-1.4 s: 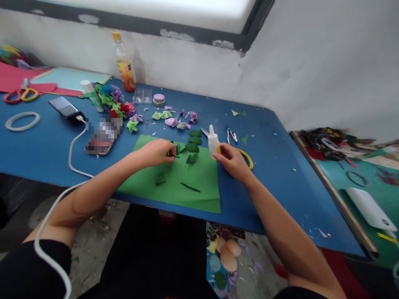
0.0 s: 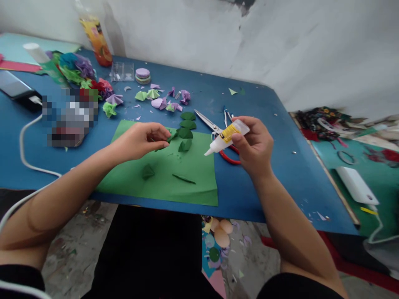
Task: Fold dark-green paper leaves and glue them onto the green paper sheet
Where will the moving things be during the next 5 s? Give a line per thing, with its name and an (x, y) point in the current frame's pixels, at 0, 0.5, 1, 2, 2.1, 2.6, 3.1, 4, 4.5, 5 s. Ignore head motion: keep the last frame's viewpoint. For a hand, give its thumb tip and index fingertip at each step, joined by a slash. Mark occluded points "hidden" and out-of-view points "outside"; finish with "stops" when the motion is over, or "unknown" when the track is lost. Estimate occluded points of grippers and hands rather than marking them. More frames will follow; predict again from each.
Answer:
white glue bottle with yellow label: (228, 136) (226, 139) (222, 140) (221, 140) (220, 141) (222, 143) (228, 137) (228, 144) (229, 137) (226, 143)
thin dark-green paper stem: (162, 140) (161, 138) (161, 138) (162, 141) (162, 141) (162, 141) (162, 141) (163, 142) (166, 147) (172, 153)
left hand: (169, 144)/(169, 139) (165, 141)/(169, 131) (169, 144)/(169, 139) (172, 147)/(167, 143) (172, 147)/(167, 143) (171, 147)/(167, 143) (171, 147)/(168, 143) (171, 148)/(168, 144) (176, 152)/(173, 149) (180, 158)/(177, 154)
right hand: (232, 132)/(229, 121) (227, 134)/(226, 123) (221, 137)/(222, 126) (221, 137)/(220, 127) (220, 137)/(220, 127) (217, 146)/(220, 126) (230, 140)/(231, 124) (229, 151)/(230, 131) (223, 148)/(233, 125) (220, 153)/(232, 135)

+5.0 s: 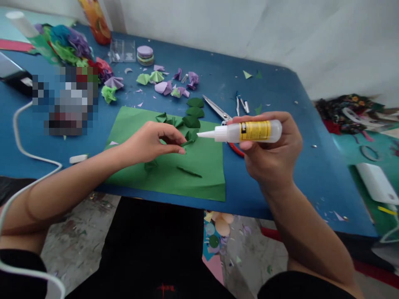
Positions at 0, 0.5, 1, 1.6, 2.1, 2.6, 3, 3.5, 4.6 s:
white glue bottle with yellow label: (246, 132) (243, 138) (242, 140) (241, 142) (241, 142) (244, 141) (245, 140) (229, 141) (207, 152)
thin dark-green paper stem: (178, 144) (181, 143) (182, 143) (183, 143) (184, 142) (184, 142) (184, 141) (177, 150) (163, 153)
left hand: (187, 150)/(183, 145) (188, 149)/(185, 143) (188, 149)/(185, 144) (187, 148)/(185, 143) (188, 145)/(185, 143) (187, 144)/(184, 142) (187, 145)/(184, 140) (178, 155)/(175, 152) (162, 157)/(161, 155)
right hand: (237, 144)/(253, 122) (229, 147)/(251, 127) (227, 149)/(250, 129) (224, 153)/(250, 132) (225, 151)/(248, 131) (227, 153)/(252, 130) (228, 151)/(256, 128) (217, 153)/(237, 131) (200, 168)/(209, 143)

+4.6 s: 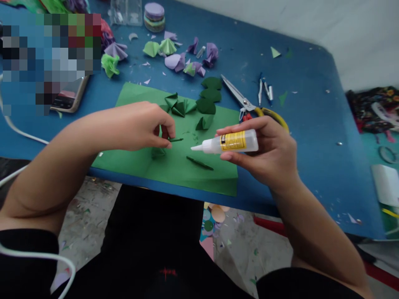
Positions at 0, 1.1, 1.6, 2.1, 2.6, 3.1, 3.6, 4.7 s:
white glue bottle with yellow label: (229, 143) (221, 149) (218, 152) (216, 158) (223, 154) (231, 150) (225, 151) (218, 145)
thin dark-green paper stem: (174, 140) (180, 116) (181, 116) (181, 116) (181, 115) (180, 114) (179, 114) (174, 115)
thin dark-green paper stem: (199, 163) (199, 163) (199, 163) (199, 163) (199, 163) (202, 158) (203, 154) (196, 145)
left hand: (173, 145)/(170, 143) (178, 126)/(172, 122) (180, 127)/(174, 123) (182, 124)/(174, 122) (183, 124)/(173, 121) (181, 123)/(173, 120) (181, 121)/(172, 118) (173, 116)/(174, 114)
right hand: (218, 160)/(235, 131) (212, 165)/(220, 141) (210, 167)/(216, 145) (208, 169)/(207, 151) (212, 167)/(219, 143) (217, 163)/(228, 137) (213, 162)/(222, 140) (209, 157)/(215, 137)

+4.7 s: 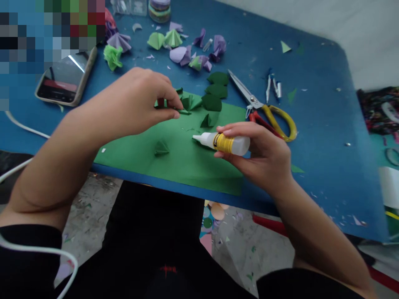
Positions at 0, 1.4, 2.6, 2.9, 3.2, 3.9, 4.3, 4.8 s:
white glue bottle with yellow label: (224, 143) (223, 144) (226, 140) (228, 140) (227, 139) (227, 138) (233, 136) (239, 129)
thin dark-green paper stem: (180, 111) (178, 127) (176, 131) (174, 125) (176, 129) (171, 117) (179, 112) (186, 109)
thin dark-green paper stem: (201, 143) (202, 144) (202, 144) (202, 144) (202, 144) (202, 144) (205, 138) (208, 137)
left hand: (178, 112)/(179, 110) (174, 122)/(172, 126) (174, 125)/(170, 132) (174, 121)/(171, 128) (172, 122)/(169, 128) (170, 113)/(168, 122) (179, 107)/(176, 114) (185, 106)/(184, 109)
right hand: (214, 155)/(223, 134) (213, 156)/(220, 133) (214, 152)/(223, 129) (216, 151)/(224, 129) (216, 150)/(223, 128) (215, 149)/(225, 127) (219, 148)/(232, 124) (226, 138)/(241, 117)

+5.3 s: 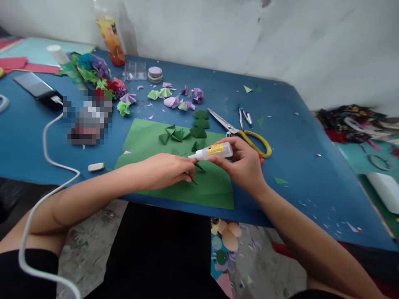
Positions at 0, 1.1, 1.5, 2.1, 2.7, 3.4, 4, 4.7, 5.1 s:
white glue bottle with yellow label: (214, 151) (181, 150) (177, 150) (175, 153) (156, 153) (186, 108) (184, 94) (205, 99) (208, 105)
thin dark-green paper stem: (191, 179) (158, 123) (162, 127) (162, 127) (161, 128) (155, 117) (153, 126) (151, 135) (151, 135)
left hand: (189, 177)/(190, 178) (157, 121)/(155, 123) (158, 127)/(157, 126) (158, 128)/(157, 128) (157, 128)/(157, 128) (144, 115)/(151, 118) (148, 127)/(153, 131) unknown
right hand: (208, 157)/(217, 145) (189, 151)/(195, 138) (188, 152)/(193, 140) (187, 154)/(192, 143) (179, 154)/(174, 154) (214, 112)/(214, 115) (215, 93)/(212, 106) (213, 119)/(222, 112) (217, 118)/(226, 114)

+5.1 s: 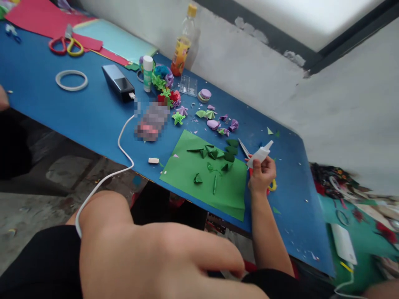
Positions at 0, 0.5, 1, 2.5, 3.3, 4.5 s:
white glue bottle with yellow label: (261, 154) (258, 149) (228, 91) (185, 80) (185, 80) (181, 78)
right hand: (255, 158)/(259, 155) (251, 156)/(257, 152) (222, 98)/(226, 95) (195, 116)/(194, 118) (179, 98)/(176, 98) (179, 95)/(183, 90)

